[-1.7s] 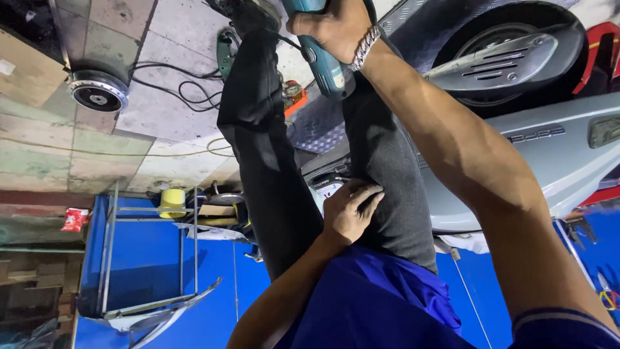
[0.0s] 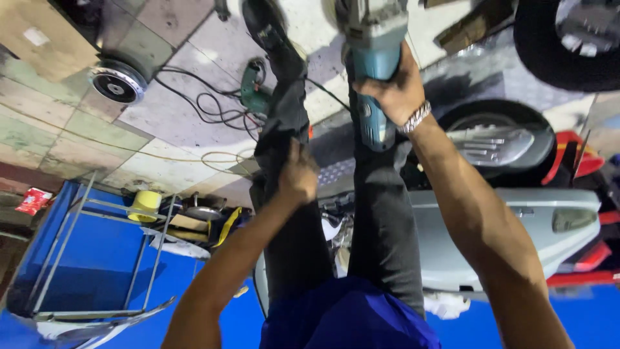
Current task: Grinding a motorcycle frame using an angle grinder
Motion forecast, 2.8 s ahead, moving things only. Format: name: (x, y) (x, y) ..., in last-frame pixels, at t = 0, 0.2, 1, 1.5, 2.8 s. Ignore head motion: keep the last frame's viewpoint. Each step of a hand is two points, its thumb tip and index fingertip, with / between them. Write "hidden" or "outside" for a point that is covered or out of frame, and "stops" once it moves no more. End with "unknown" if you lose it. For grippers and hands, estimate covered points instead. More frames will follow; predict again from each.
teal and grey angle grinder: (374, 60) (374, 62) (370, 71) (362, 69) (343, 75)
left hand: (312, 174)/(311, 183) (319, 277)/(338, 269) (320, 266)/(321, 250) (297, 179)/(295, 171) (283, 68)/(279, 66)
right hand: (354, 85)/(378, 36) (353, 92)/(371, 47) (348, 96)/(368, 59) (340, 93)/(358, 60) (324, 94)/(342, 73)

